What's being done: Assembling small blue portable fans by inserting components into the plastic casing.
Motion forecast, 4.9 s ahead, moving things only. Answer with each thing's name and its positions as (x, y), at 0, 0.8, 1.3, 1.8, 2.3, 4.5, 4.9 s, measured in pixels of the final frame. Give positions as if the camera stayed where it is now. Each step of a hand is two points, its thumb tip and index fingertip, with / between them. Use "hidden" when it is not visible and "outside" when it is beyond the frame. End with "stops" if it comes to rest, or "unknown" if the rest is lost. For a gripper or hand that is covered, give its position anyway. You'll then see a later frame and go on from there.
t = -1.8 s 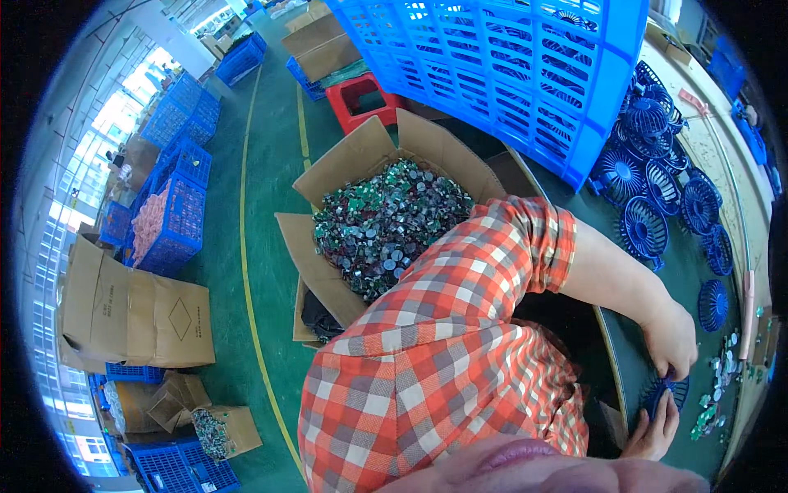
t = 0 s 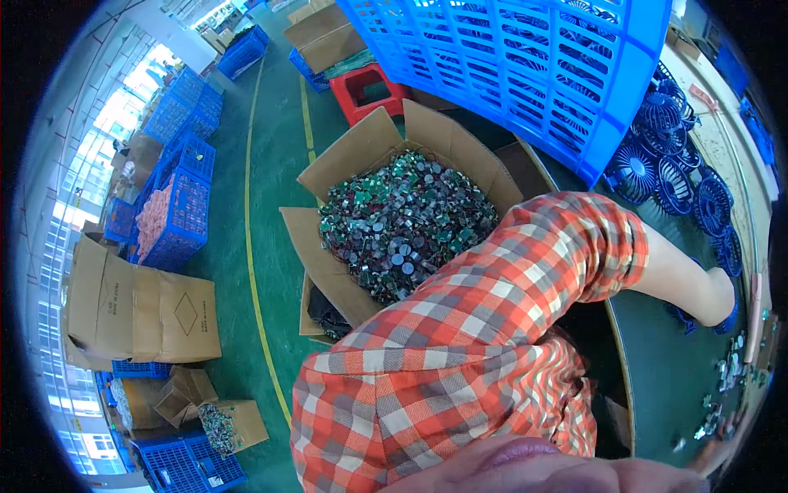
blue plastic fan casing: (689, 311) (684, 341) (680, 380) (675, 380) (675, 380) (694, 398) (695, 474)
small motor with wired green circuit board: hidden (704, 420) (693, 406) (678, 437) hidden (673, 393) hidden
left hand: (706, 315)/(707, 313) (659, 350)/(674, 339) (643, 372)/(672, 367) (678, 387)/(679, 395) (684, 366)/(688, 365) (702, 323)/(709, 315) (705, 223)/(707, 215)

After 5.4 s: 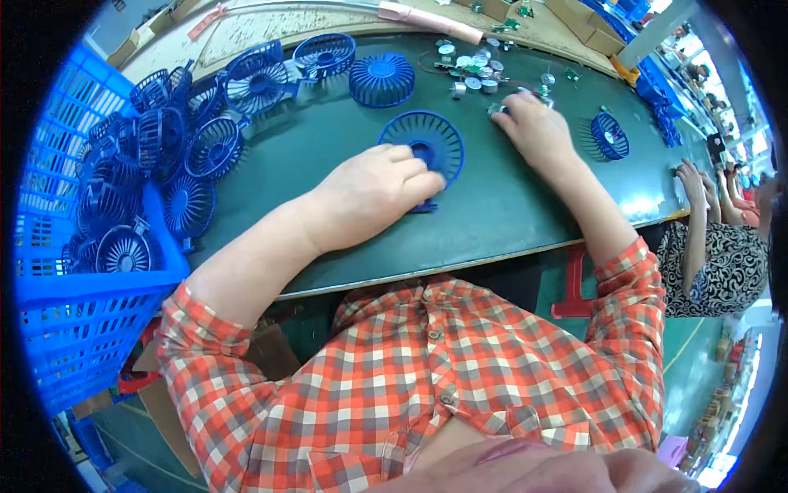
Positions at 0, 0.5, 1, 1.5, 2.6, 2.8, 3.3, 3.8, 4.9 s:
blue plastic fan casing: (421, 148) (430, 156) (456, 209) (454, 201) (447, 195) (446, 190) (447, 178) (580, 127) (625, 131)
blue plastic fan casing: (382, 80) (382, 80) (382, 80) (382, 80) (382, 80) (382, 80) (382, 80) (391, 98) (434, 156)
small motor with wired green circuit board: (497, 110) (597, 75) (474, 142) (492, 148) (456, 189) (455, 187) (443, 176) hidden (624, 132)
left hand: (414, 201)/(427, 185) (412, 196)/(414, 183) (406, 207)/(425, 193) (406, 202)/(419, 190) (415, 195)/(420, 186) (416, 191)/(417, 185) (391, 135)/(406, 113) (405, 111)/(386, 71) (393, 146)/(422, 122)
right hand: (501, 116)/(507, 104) (607, 67)/(586, 65) (485, 148)/(482, 122) (487, 138)/(502, 149) (458, 203)/(452, 177) (453, 207)/(455, 174) (458, 219)/(444, 183) (570, 152)/(580, 131) (562, 168)/(557, 163)

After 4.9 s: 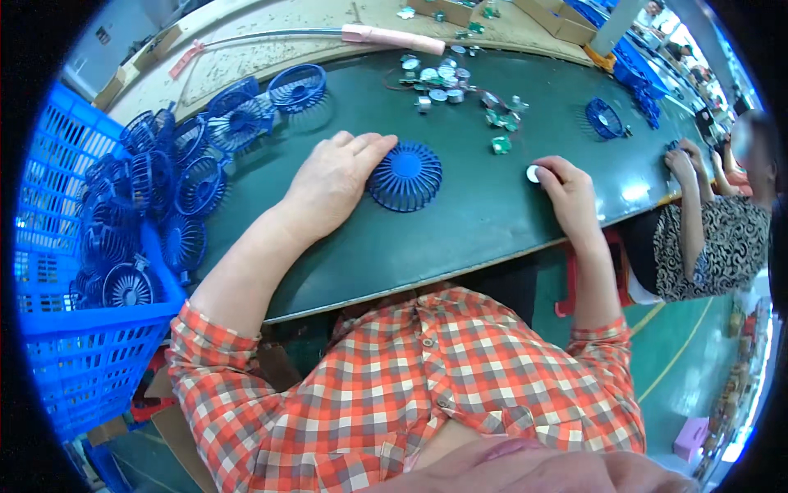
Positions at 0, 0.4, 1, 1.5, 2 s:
blue plastic fan casing: (404, 176) (418, 170) (428, 219) (446, 220) (428, 219)
small motor with wired green circuit board: (534, 174) (529, 174) (430, 217) (448, 217) (427, 219)
left hand: (365, 170)/(390, 143) (359, 164)/(378, 135) (389, 209)/(403, 196) (411, 205)/(422, 194) (386, 209)/(400, 197)
right hand: (540, 169)/(535, 163) (521, 174)/(535, 166) (433, 233)/(431, 211) (455, 228)/(447, 208) (434, 249)/(420, 211)

